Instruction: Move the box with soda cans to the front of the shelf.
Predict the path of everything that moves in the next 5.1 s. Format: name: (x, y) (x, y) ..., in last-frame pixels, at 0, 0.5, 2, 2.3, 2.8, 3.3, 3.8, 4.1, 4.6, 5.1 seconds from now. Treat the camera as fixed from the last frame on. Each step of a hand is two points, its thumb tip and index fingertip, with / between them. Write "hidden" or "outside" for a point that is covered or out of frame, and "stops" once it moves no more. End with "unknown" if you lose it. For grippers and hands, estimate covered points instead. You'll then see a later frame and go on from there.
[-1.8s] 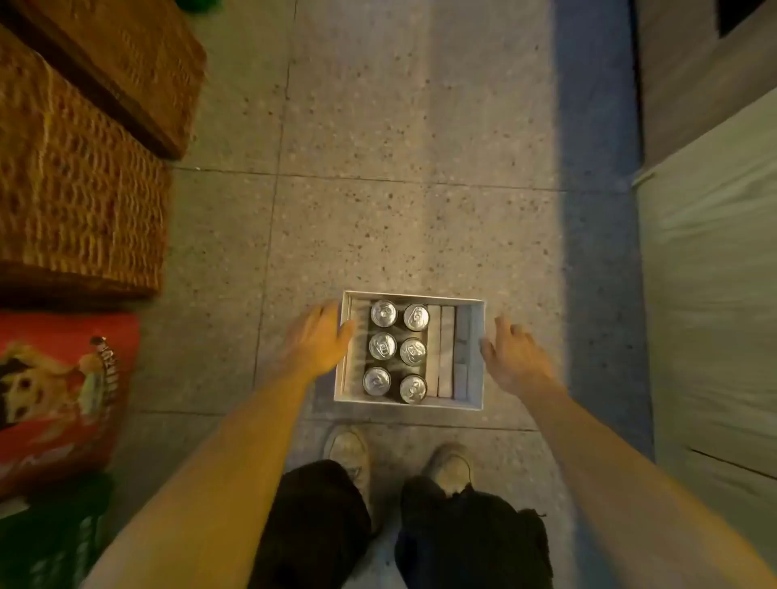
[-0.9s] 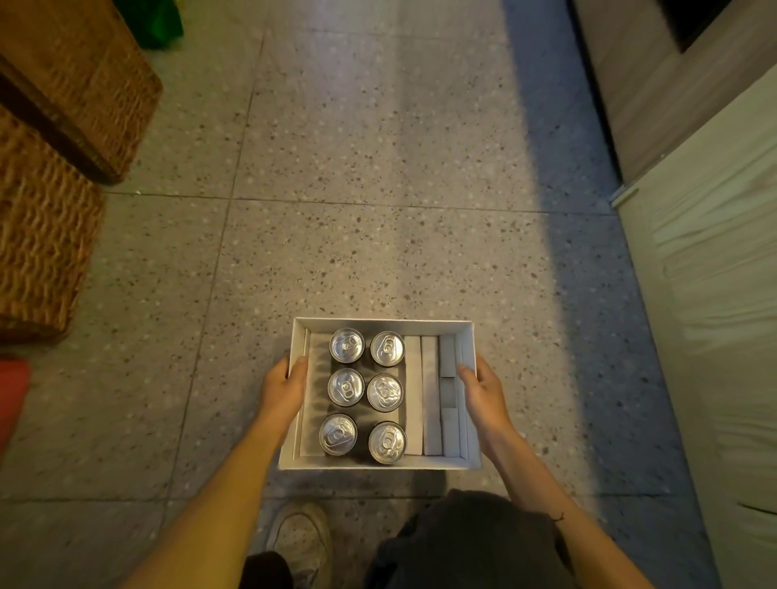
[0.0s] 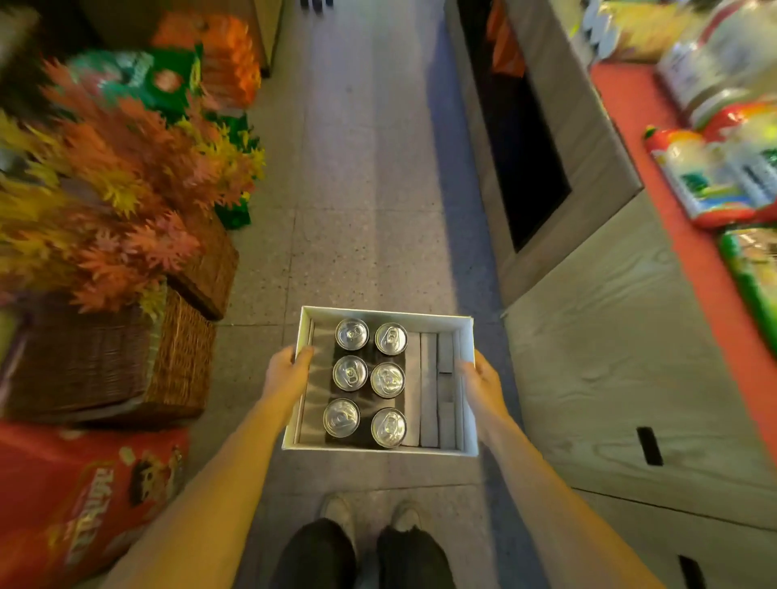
white cardboard box: (384, 380) (367, 301) outside outside outside outside outside outside outside outside
black Pepsi can: (350, 374) (320, 289) outside outside outside outside outside outside outside outside
black Pepsi can: (387, 381) (371, 298) outside outside outside outside outside outside outside outside
black Pepsi can: (351, 336) (323, 241) outside outside outside outside outside outside outside outside
black Pepsi can: (390, 341) (375, 248) outside outside outside outside outside outside outside outside
black Pepsi can: (341, 419) (305, 347) outside outside outside outside outside outside outside outside
black Pepsi can: (388, 429) (372, 357) outside outside outside outside outside outside outside outside
left hand: (308, 347)/(315, 356) (267, 256)/(270, 267) outside outside outside outside outside outside outside outside
right hand: (458, 365)/(449, 353) (473, 282)/(462, 293) outside outside outside outside outside outside outside outside

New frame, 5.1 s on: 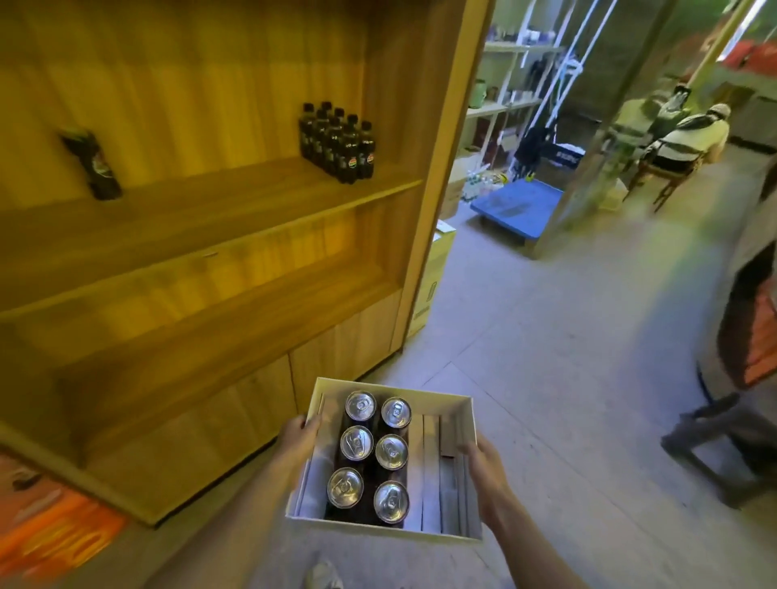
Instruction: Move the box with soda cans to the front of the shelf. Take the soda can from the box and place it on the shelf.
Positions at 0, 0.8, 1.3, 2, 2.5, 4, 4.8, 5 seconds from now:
white cardboard box: (387, 459) (319, 400) (294, 421) (296, 468) (295, 478) (298, 474) (294, 470) (294, 470)
black Pepsi can: (356, 447) (300, 370) (291, 394) (275, 447) (283, 480) stops
black Pepsi can: (390, 457) (330, 368) (318, 382) (299, 434) (301, 468) stops
black Pepsi can: (359, 410) (292, 342) (274, 368) (260, 426) (273, 464) stops
black Pepsi can: (395, 418) (323, 337) (302, 355) (284, 411) (291, 451) (290, 457) stops
black Pepsi can: (345, 492) (304, 407) (304, 431) (289, 480) (293, 503) stops
black Pepsi can: (390, 504) (343, 397) (342, 406) (319, 454) (315, 485) stops
left hand: (322, 410)/(322, 430) (259, 360)/(259, 367) (247, 389)/(244, 398) (237, 453)/(245, 462) (257, 485)/(257, 486) (263, 480)/(259, 481) (294, 482)/(281, 476) (293, 482)/(283, 476)
right hand: (459, 446)/(447, 440) (382, 336)/(372, 340) (357, 335)/(351, 341) (330, 387)/(323, 392) (325, 434)/(320, 433) (315, 440)/(319, 427) (297, 480)/(296, 467) (298, 479)/(296, 468)

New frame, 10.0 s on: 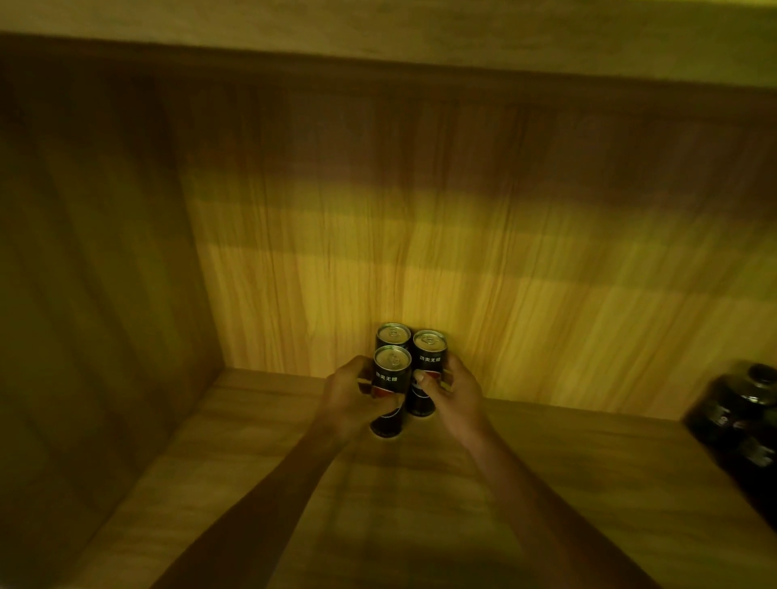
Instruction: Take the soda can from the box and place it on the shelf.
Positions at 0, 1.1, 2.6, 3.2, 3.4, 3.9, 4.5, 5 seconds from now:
black Pepsi can: (390, 390) (389, 373) stops
left hand: (401, 402)/(387, 371) (400, 559)/(387, 482) outside outside outside outside outside outside/(396, 579)
right hand: (416, 373)/(427, 349) (459, 526)/(470, 458) outside outside outside outside outside outside/(479, 566)

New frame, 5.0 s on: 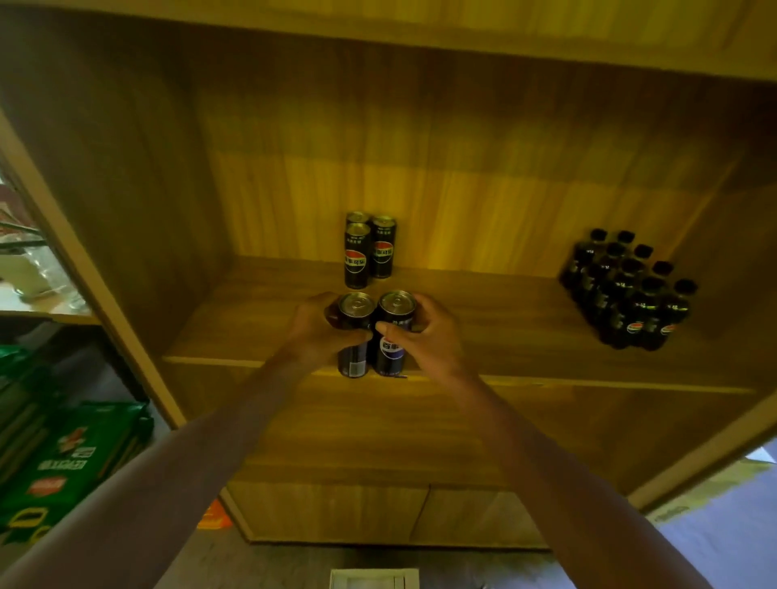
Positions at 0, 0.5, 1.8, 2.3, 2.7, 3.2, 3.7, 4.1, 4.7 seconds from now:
black Pepsi can: (354, 334) (360, 315) (359, 273) (357, 274) (357, 276) (358, 269) stops
black Pepsi can: (395, 333) (394, 318) (387, 267) (385, 264) stops
left hand: (370, 338)/(359, 307) (370, 316)/(365, 288) (368, 268)/(353, 249) (364, 269)/(352, 248) (364, 270)/(345, 251) (364, 317)/(354, 293) (346, 401)/(341, 368) (339, 522)/(329, 498) outside
right hand: (381, 330)/(400, 301) (381, 312)/(396, 285) (375, 264)/(390, 245) (375, 260)/(389, 241) (378, 255)/(393, 240) (393, 304)/(406, 285) (387, 389)/(400, 359) (368, 511)/(380, 479) outside

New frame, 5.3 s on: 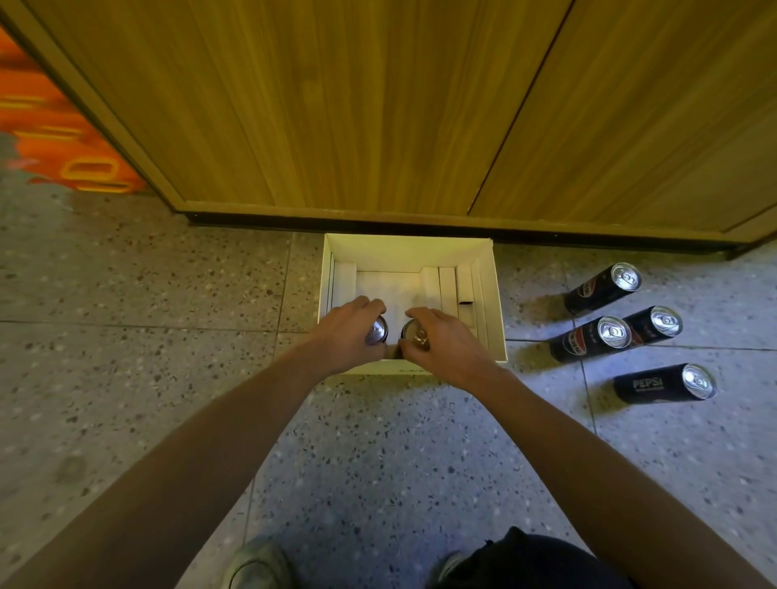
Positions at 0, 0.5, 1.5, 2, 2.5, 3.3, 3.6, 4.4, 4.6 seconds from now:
right hand: (401, 344)/(410, 312) (408, 336)/(427, 303) unknown

